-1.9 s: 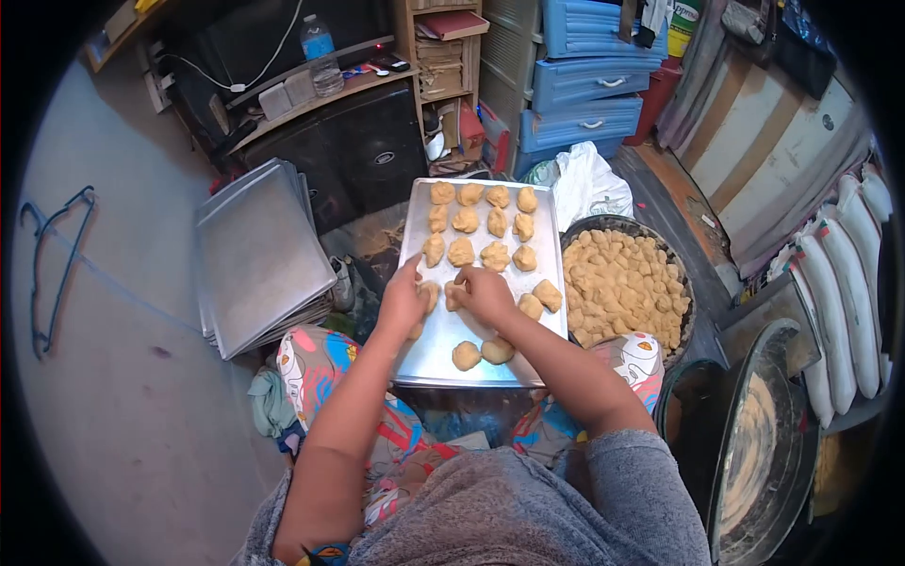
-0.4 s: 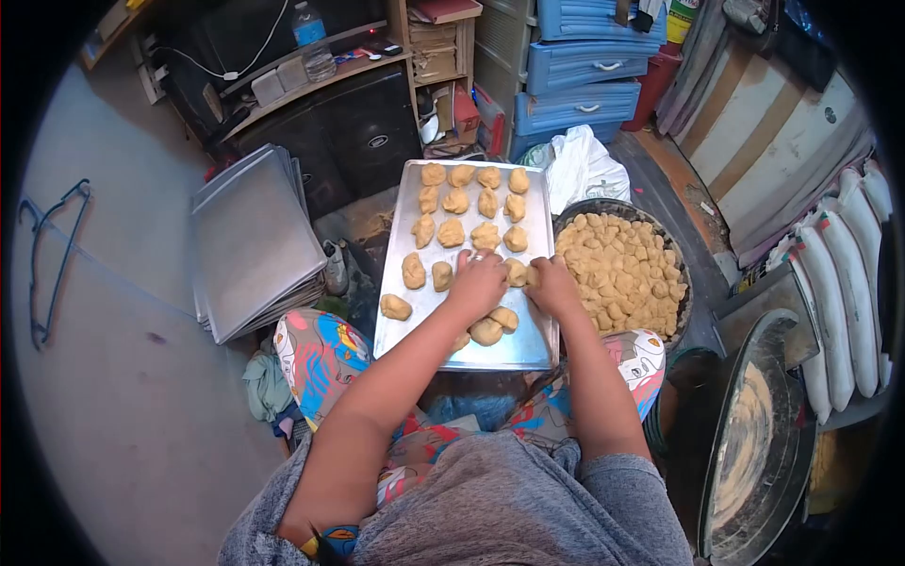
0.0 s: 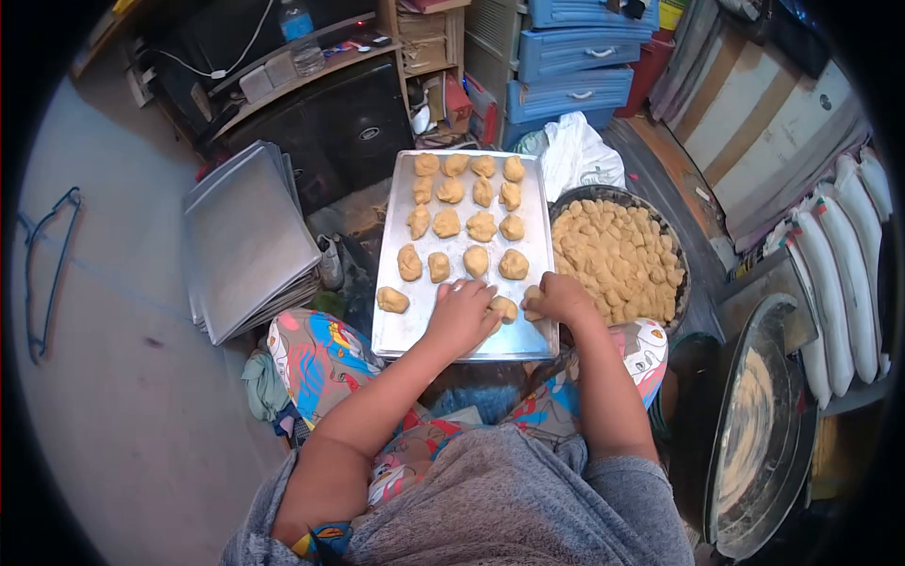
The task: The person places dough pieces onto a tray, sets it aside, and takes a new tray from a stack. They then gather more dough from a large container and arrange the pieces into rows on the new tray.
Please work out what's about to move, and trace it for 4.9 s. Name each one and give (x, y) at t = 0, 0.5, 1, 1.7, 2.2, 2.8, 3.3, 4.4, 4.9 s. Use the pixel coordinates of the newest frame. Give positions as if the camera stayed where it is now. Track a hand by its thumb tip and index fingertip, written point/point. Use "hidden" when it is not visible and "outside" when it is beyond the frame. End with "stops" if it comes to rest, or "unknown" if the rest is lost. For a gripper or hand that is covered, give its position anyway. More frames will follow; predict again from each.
dough piece: (392, 300) (392, 300) (392, 300) (392, 300) (392, 300) (410, 304) (413, 313) stops
dough piece: (450, 329) (443, 329) (438, 309) (444, 312) stops
dough piece: (501, 308) (483, 322) (473, 305) (482, 313) (481, 314) hidden hidden (487, 316) (487, 316)
dough piece: (533, 301) (529, 291) (525, 279) (511, 308) stops
left hand: (500, 311)/(498, 291) (448, 338)/(445, 304) (445, 323)/(438, 302) (474, 330)/(479, 304) (447, 314)/(440, 296) (410, 315)/(412, 295) (409, 271)/(402, 247) (481, 272)/(477, 262) (501, 320)/(498, 315)
right hand: (526, 307)/(545, 293) (501, 335)/(485, 304) (519, 286)/(521, 269) (508, 314)/(513, 290) (478, 328)/(474, 311) (451, 325)/(444, 320) (469, 305)/(467, 285) (511, 278)/(513, 260) (515, 304)/(524, 289)

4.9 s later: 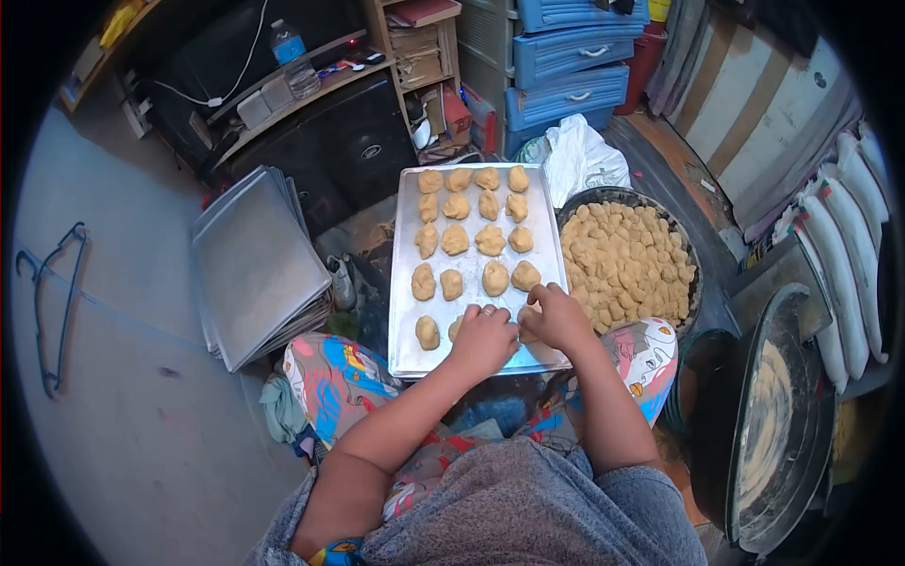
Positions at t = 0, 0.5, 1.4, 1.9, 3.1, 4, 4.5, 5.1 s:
metal baking tray: (260, 266) (260, 266) (301, 320) (418, 236) (477, 247) stops
left hand: (514, 334)/(511, 329) (416, 306)/(402, 278) (344, 408)/(325, 377) (323, 308)/(319, 290) (416, 170)/(393, 136) (623, 217)/(607, 211) (608, 260)/(589, 248) (612, 261)/(588, 247)
right hand: (527, 317)/(535, 301) (506, 316)/(509, 304) (346, 333)/(341, 326) (524, 275)/(525, 251) (495, 125)/(543, 65) (628, 267)/(649, 258) (609, 290)/(632, 280) (611, 288)/(632, 269)

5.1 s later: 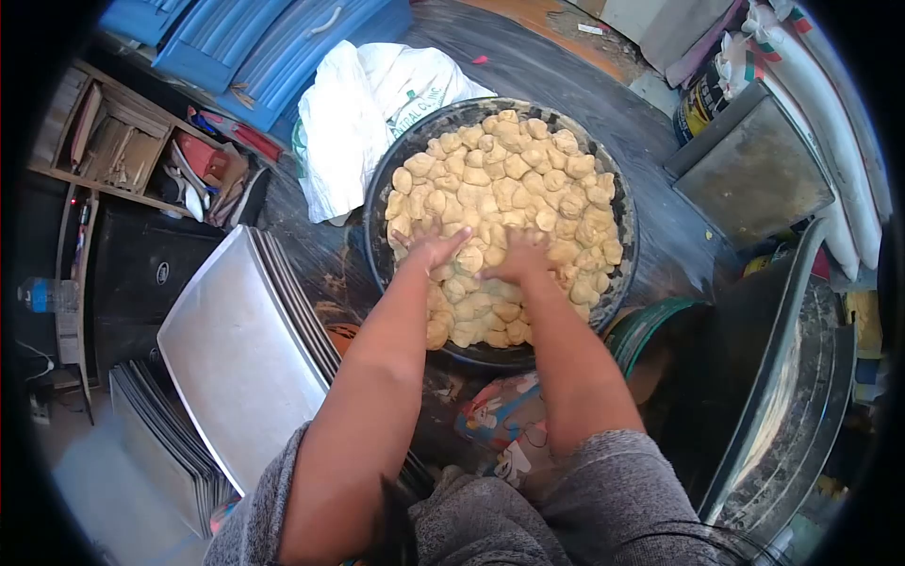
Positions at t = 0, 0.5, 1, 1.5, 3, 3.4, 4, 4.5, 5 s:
bunch of dough pieces: hidden (490, 273) (500, 233) (266, 335) (319, 407) stops
dough piece: hidden hidden hidden hidden (174, 331) (183, 338) (177, 336) (164, 349) (168, 355)
dough piece: hidden hidden hidden hidden hidden (234, 446) (192, 329) (196, 325) (201, 306)
dough piece: hidden hidden hidden hidden hidden hidden hidden (211, 311) (219, 282)
left hand: (472, 234)/(435, 220) (476, 315)/(477, 250) (487, 261)/(484, 223) (247, 472)/(169, 425) (175, 362)/(167, 352) (173, 350)/(164, 336) (180, 339)/(177, 326) (194, 359)/(194, 346) (209, 320)/(208, 311)
right hand: (485, 280)/(511, 225) (503, 305)/(498, 252) (503, 253)/(509, 216) (262, 468)/(196, 401) (174, 342)/(165, 318) (242, 449)/(225, 425) (211, 338)/(185, 307) (205, 313)/(204, 299) (229, 302)/(219, 277)

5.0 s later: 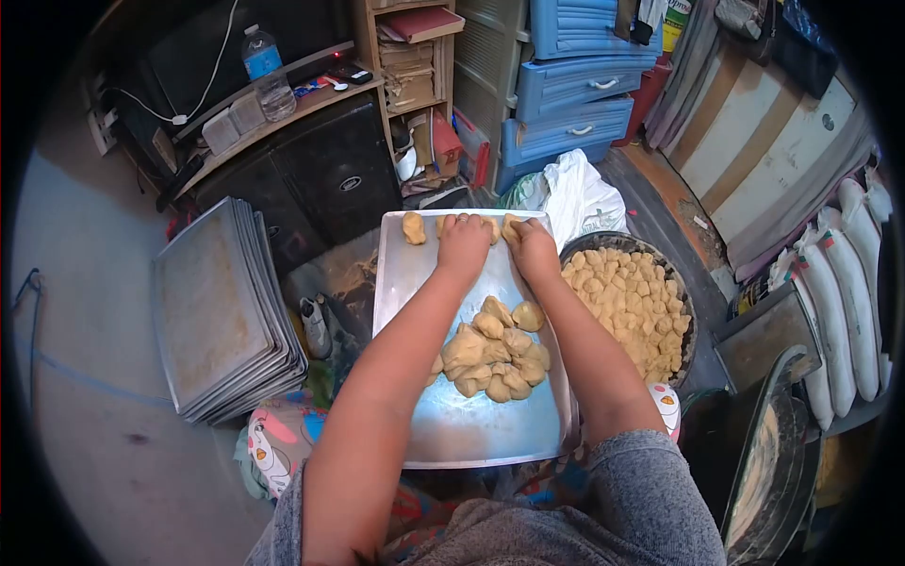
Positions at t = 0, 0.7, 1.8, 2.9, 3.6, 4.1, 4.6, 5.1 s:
dough piece: hidden (417, 308) (419, 269) (409, 268) (416, 269) stops
dough piece: hidden (464, 280) (443, 272) hidden (447, 270) stops
dough piece: hidden hidden hidden (533, 253) (527, 263) (522, 270) stops
left hand: (484, 240)/(482, 236) (414, 295)/(414, 284) (415, 271)/(418, 261) (459, 295)/(464, 266) (410, 278)/(410, 257) (410, 281)/(417, 265) (423, 336)/(406, 311) (432, 331)/(436, 292)
right hand: (510, 243)/(513, 225) (465, 284)/(460, 268) (452, 277)/(450, 273) (528, 257)/(535, 238) (488, 281)/(481, 259) (452, 310)/(435, 284) (441, 320)/(447, 288) (468, 357)/(473, 325)

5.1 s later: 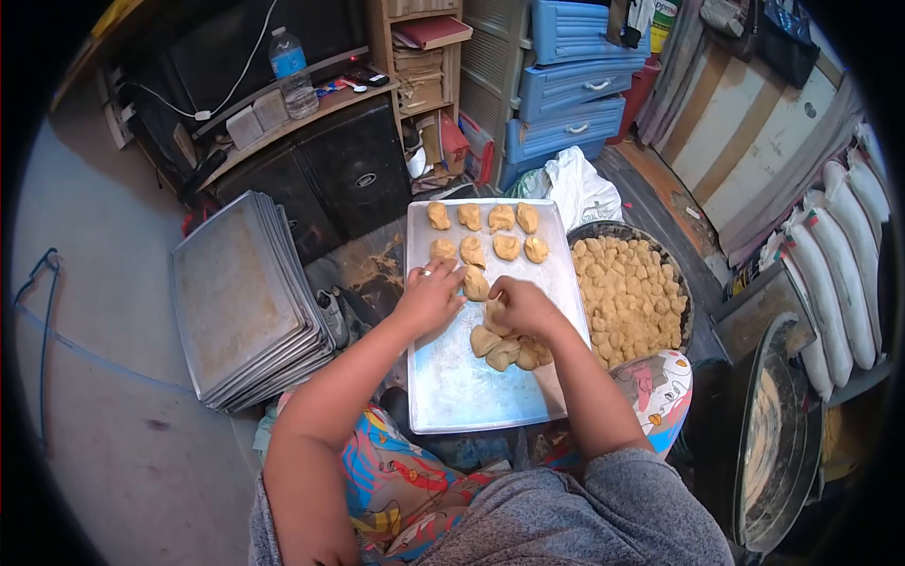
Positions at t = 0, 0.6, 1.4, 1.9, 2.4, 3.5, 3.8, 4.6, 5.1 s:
bunch of dough pieces: (511, 341) (511, 341) (522, 345) (509, 382) (501, 388) (501, 388) (501, 388) hidden hidden
dough piece: hidden hidden hidden (482, 391) (447, 347) (453, 334) stops
dough piece: hidden hidden hidden hidden hidden (483, 390) (483, 390) (459, 384) (453, 376)
left hand: (460, 302)/(462, 267) (502, 308)/(509, 285) (527, 352)/(523, 329) (470, 397)/(470, 379) (441, 358)/(439, 346) (441, 342)/(445, 329) (447, 339)/(445, 326) (461, 392)/(453, 379) (448, 375)/(447, 364)
right hand: (494, 323)/(497, 295) (541, 302)/(539, 290) (534, 333)/(548, 316) (542, 374)/(539, 359) (490, 358)/(491, 333) (559, 344)/(561, 327) (548, 332)/(558, 322) (506, 390)/(516, 357) (516, 377)/(516, 354)

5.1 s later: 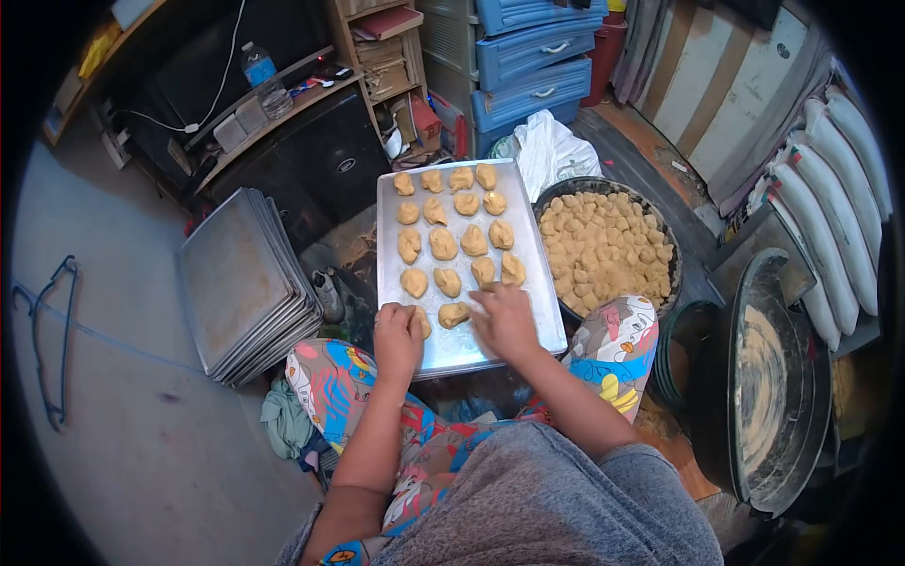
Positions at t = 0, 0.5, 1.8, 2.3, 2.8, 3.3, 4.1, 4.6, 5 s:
left hand: (413, 320)/(411, 310) (429, 332)/(420, 310) (538, 335)/(534, 308) (495, 328)/(497, 313) (491, 283)/(487, 274) (459, 319)/(450, 303) (430, 332)/(419, 313) (425, 332)/(418, 313) (397, 321)/(380, 299)
right hand: (475, 317)/(473, 295) (483, 318)/(479, 305) (554, 285)/(557, 281) (513, 336)/(506, 312) (507, 284)/(511, 263) (496, 247)/(497, 230) (475, 325)/(476, 309) (451, 336)/(446, 310) (452, 343)/(448, 308)

